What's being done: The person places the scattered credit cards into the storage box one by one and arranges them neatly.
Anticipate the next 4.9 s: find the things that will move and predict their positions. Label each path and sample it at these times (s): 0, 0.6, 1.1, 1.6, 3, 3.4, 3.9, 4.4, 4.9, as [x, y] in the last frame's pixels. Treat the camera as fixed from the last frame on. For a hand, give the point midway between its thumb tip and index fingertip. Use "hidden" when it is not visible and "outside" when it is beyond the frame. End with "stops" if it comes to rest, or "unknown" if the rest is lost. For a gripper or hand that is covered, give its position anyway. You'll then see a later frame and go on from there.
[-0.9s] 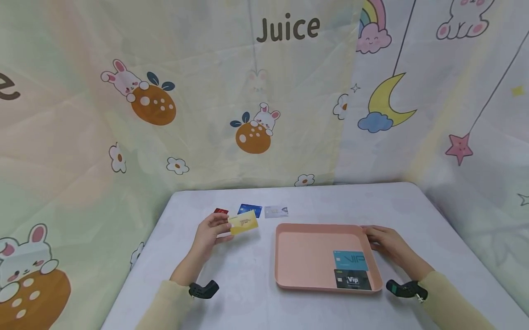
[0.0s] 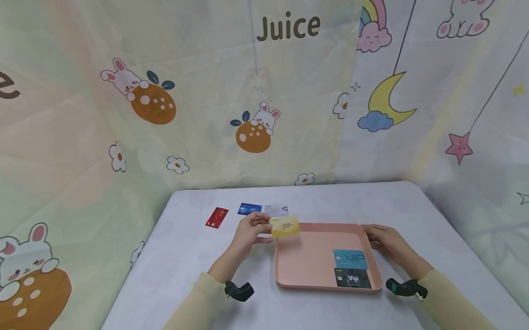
yellow card: [285, 226] [309, 233] [324, 238] [332, 239] [347, 241] stops
left hand: [273, 223] [299, 228] [315, 231] [325, 234] [343, 246] [354, 270] [343, 258] [298, 230] [262, 221]

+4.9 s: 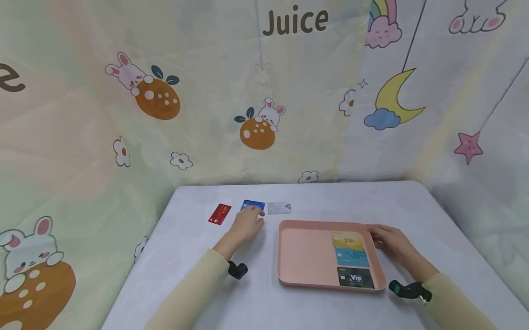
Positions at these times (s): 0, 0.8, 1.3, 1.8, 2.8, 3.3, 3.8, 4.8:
red VIP card: [220, 214] [222, 212] [221, 212] [221, 212] [247, 206] [269, 209] [293, 221] [318, 262]
left hand: [265, 218] [220, 216] [215, 220] [211, 216] [238, 205] [260, 207] [283, 217] [311, 254]

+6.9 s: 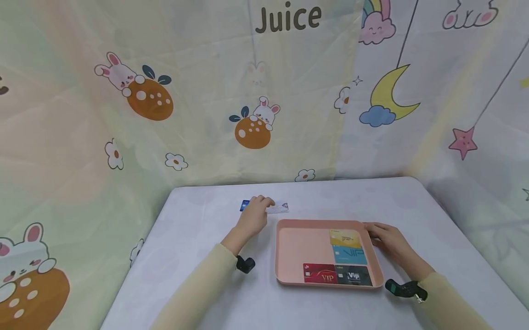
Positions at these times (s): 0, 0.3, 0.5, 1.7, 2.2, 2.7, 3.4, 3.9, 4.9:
dark blue VIP card: [246, 205] [246, 205] [255, 207] [251, 209] [251, 210] [255, 199] [286, 204] [296, 215] [314, 243]
left hand: [271, 210] [255, 207] [250, 205] [243, 210] [243, 209] [248, 200] [276, 202] [285, 212] [304, 235]

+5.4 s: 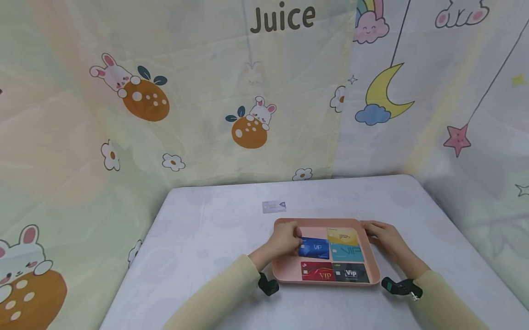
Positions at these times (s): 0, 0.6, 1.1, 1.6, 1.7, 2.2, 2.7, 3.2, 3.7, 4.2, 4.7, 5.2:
white card with diamond logo: [274, 206] [274, 206] [274, 206] [274, 206] [274, 206] [274, 206] [275, 205] [272, 206] [274, 205] [284, 205] [291, 207] [304, 219]
left hand: [305, 241] [305, 246] [305, 244] [298, 226] [293, 219] [274, 206] [267, 206] [267, 209] [267, 205] [276, 204] [282, 206] [295, 216]

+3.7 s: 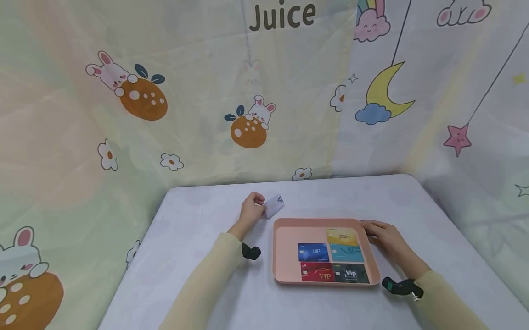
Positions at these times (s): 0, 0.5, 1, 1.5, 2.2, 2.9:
white card with diamond logo: [274, 205] [284, 206] [291, 208] [304, 220] [309, 230] [313, 235]
left hand: [266, 205] [275, 204] [281, 206] [295, 216] [303, 225] [306, 236]

